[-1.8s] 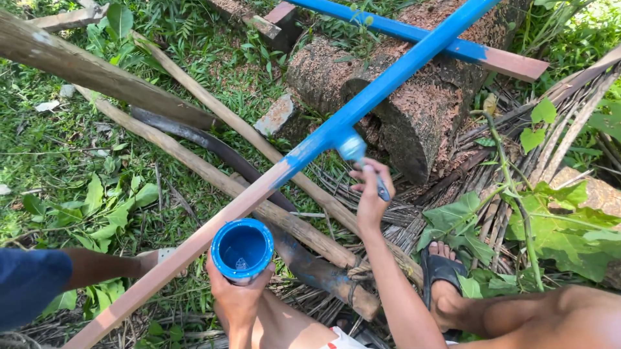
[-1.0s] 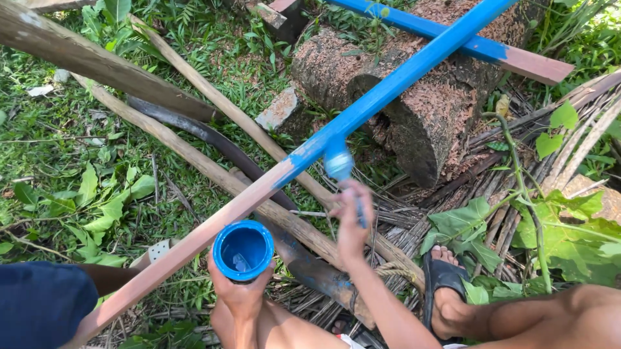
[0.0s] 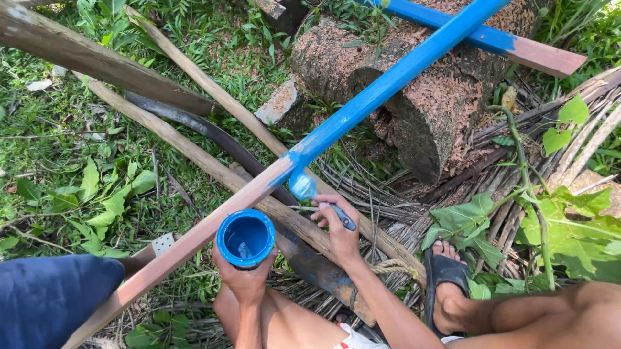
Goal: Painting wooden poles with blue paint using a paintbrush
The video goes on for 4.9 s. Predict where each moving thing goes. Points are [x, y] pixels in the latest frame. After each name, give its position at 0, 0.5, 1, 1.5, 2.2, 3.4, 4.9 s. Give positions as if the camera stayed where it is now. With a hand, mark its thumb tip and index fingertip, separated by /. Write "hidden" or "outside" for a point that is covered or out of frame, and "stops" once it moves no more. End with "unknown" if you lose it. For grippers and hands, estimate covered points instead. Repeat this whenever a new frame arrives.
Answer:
open can of blue paint: [245, 239] [248, 239] [249, 238] [249, 240] [248, 238] [256, 245] [274, 243]
paintbrush with dark handle: [318, 199] [370, 159] [305, 209] [429, 108] [371, 134] [303, 234] [310, 176]
left hand: [274, 249]/[218, 234] [275, 249]/[218, 233] [276, 248]/[219, 233] [274, 249]/[218, 233] [274, 247]/[218, 231] [274, 253]/[244, 236] [296, 263]/[246, 232]
right hand: [320, 207]/[313, 201] [375, 168]/[371, 158] [314, 213]/[305, 212] [425, 120]/[421, 113] [365, 139]/[363, 140] [295, 232]/[298, 232] [302, 173]/[311, 174]

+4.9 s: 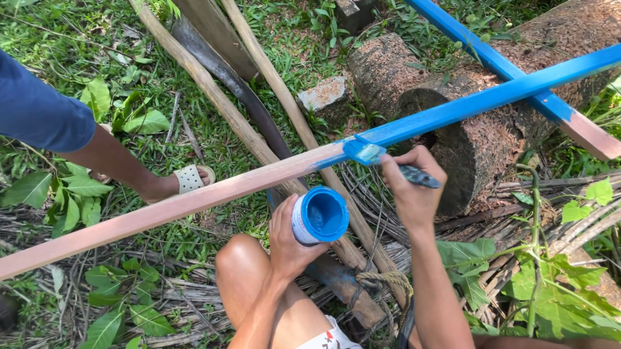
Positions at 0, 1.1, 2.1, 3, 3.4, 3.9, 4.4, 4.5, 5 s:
open can of blue paint: [319, 216] [315, 218] [312, 219] stops
paintbrush with dark handle: [390, 163] [392, 99] [332, 126] [335, 142] [384, 126] [356, 125] [351, 129] [344, 138] [448, 94]
left hand: [333, 242]/[296, 198] [328, 242]/[290, 199] [323, 243]/[287, 199] [322, 247]/[287, 202] [317, 247]/[279, 204] [320, 244]/[282, 204] stops
right hand: [384, 158]/[391, 162] [383, 107]/[393, 104] [335, 134]/[339, 135] [329, 134]/[342, 141] [387, 127]/[387, 127] [348, 119]/[372, 123] [345, 121]/[362, 130] [341, 125]/[360, 131] [440, 92]/[449, 100]

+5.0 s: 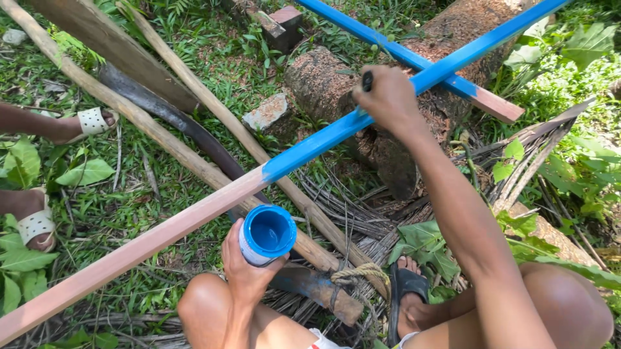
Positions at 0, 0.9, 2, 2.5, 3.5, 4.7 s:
paintbrush with dark handle: [366, 92] [278, 158] [471, 57] [468, 81] [455, 88] [486, 76]
left hand: [285, 255]/[239, 222] [289, 248]/[242, 216] [293, 247]/[247, 215] [293, 247]/[249, 212] [293, 248]/[252, 214] [290, 250]/[244, 217]
right hand: [359, 91]/[367, 97] [271, 150]/[291, 157] [472, 47]/[477, 57] [475, 69]/[475, 81] [463, 79]/[464, 85] [489, 68]/[490, 73]

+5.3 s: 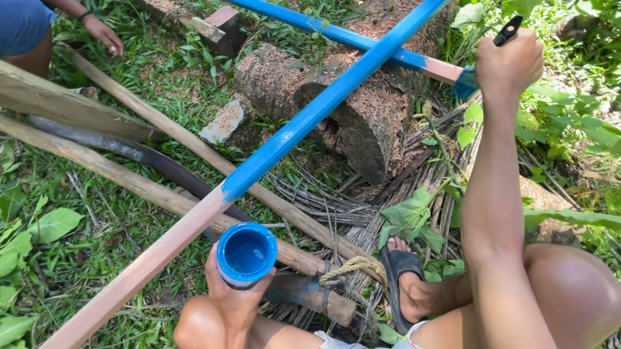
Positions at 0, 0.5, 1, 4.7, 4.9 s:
paintbrush with dark handle: [485, 60] [502, 55] [467, 46] [308, 233] [247, 231]
right hand: [490, 45]/[497, 48] [514, 41]/[513, 44] [464, 27]/[482, 49] [299, 238]/[307, 236] [241, 238]/[243, 235]

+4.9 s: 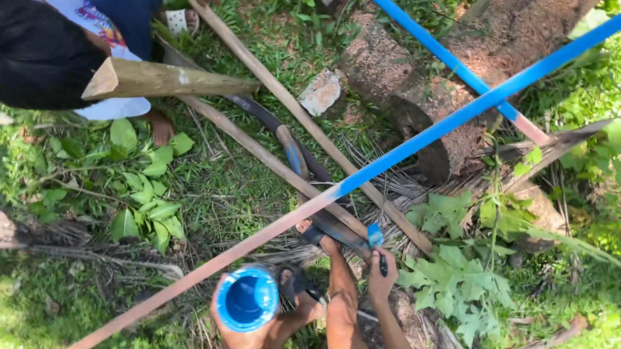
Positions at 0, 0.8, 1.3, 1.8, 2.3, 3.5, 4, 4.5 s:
open can of blue paint: hidden [251, 296] [264, 323] [266, 293] [262, 302] [245, 269] stops
paintbrush with dark handle: [378, 248] [315, 320] [297, 336] [298, 302] [295, 294] [313, 260] [325, 250] [310, 250]
right hand: [377, 253]/[375, 248] [334, 340]/[336, 323] [295, 336]/[298, 328] [297, 301]/[297, 298] [302, 298]/[305, 288] [312, 262]/[314, 260] [325, 254]/[327, 253] [306, 248]/[308, 249]

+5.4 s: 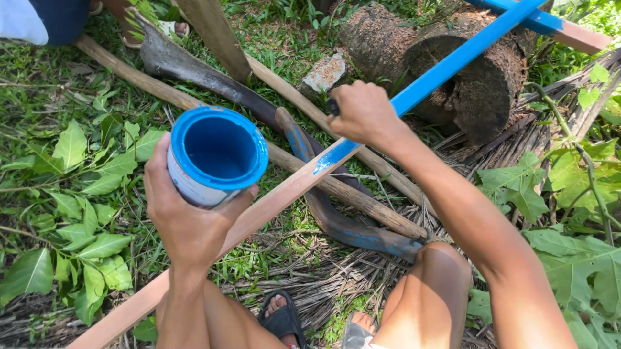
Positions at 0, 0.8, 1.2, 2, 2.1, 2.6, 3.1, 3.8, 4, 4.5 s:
open can of blue paint: [216, 156] [187, 149] [184, 152] [233, 157] [238, 157] [251, 160] [251, 162] [255, 161] [258, 163] [270, 161]
paintbrush with dark handle: [334, 107] [307, 128] [327, 155] [352, 201] [377, 189] [409, 163] [348, 209] [405, 168] [371, 202] [434, 152]
left hand: [251, 188]/[166, 137] [228, 176]/[133, 134] [226, 178]/[129, 137] [267, 188]/[191, 136] [272, 189]/[194, 137] [283, 190]/[217, 138] [282, 193]/[215, 140] [283, 192]/[219, 139] [288, 193]/[224, 140] [297, 194]/[237, 138]
right hand: [341, 115]/[345, 119] [313, 136]/[318, 137] [327, 144]/[332, 149] [349, 202]/[348, 204] [373, 190]/[373, 190] [405, 166]/[401, 169] [357, 225]/[360, 225] [411, 168]/[405, 170] [400, 178]/[385, 192] [452, 160]/[434, 156]

